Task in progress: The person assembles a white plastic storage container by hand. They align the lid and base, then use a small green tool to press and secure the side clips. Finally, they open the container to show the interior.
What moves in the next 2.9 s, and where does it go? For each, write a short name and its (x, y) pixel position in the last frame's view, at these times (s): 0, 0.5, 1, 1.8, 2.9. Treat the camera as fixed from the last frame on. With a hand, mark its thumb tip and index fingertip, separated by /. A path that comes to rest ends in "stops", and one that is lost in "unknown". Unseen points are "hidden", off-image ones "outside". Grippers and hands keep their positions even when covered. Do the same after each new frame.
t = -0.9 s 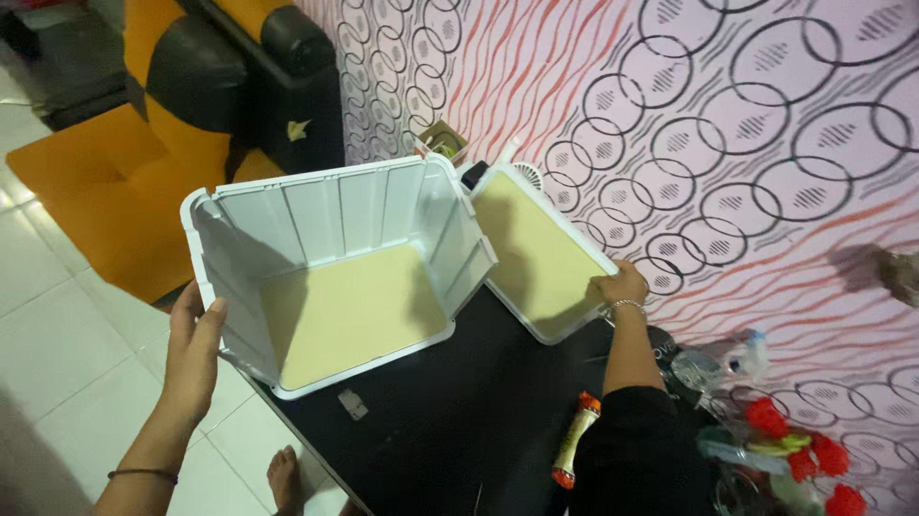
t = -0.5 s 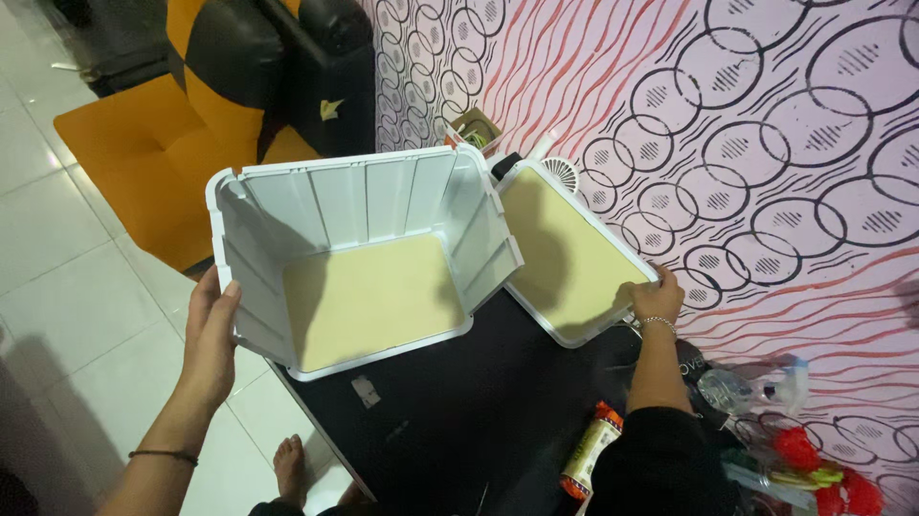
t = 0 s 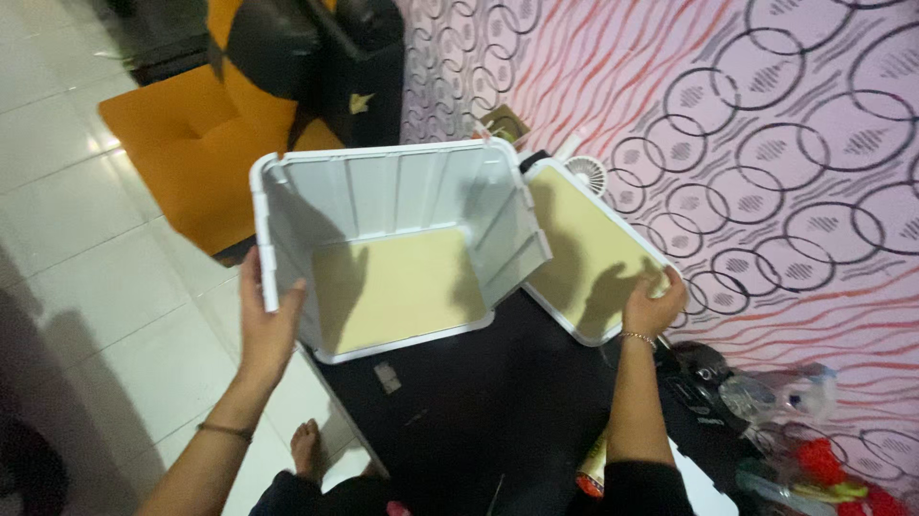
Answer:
white plastic storage container: (398, 247) (400, 262) (369, 292) (370, 293) (363, 302)
left hand: (301, 286)/(259, 248) (289, 298)/(262, 244) (249, 231)/(246, 197) (270, 214)/(276, 168) (267, 186)/(291, 178)
right hand: (638, 274)/(663, 267) (528, 288)/(545, 251) (503, 309)/(525, 286) (505, 264)/(514, 235) (511, 251)/(505, 254)

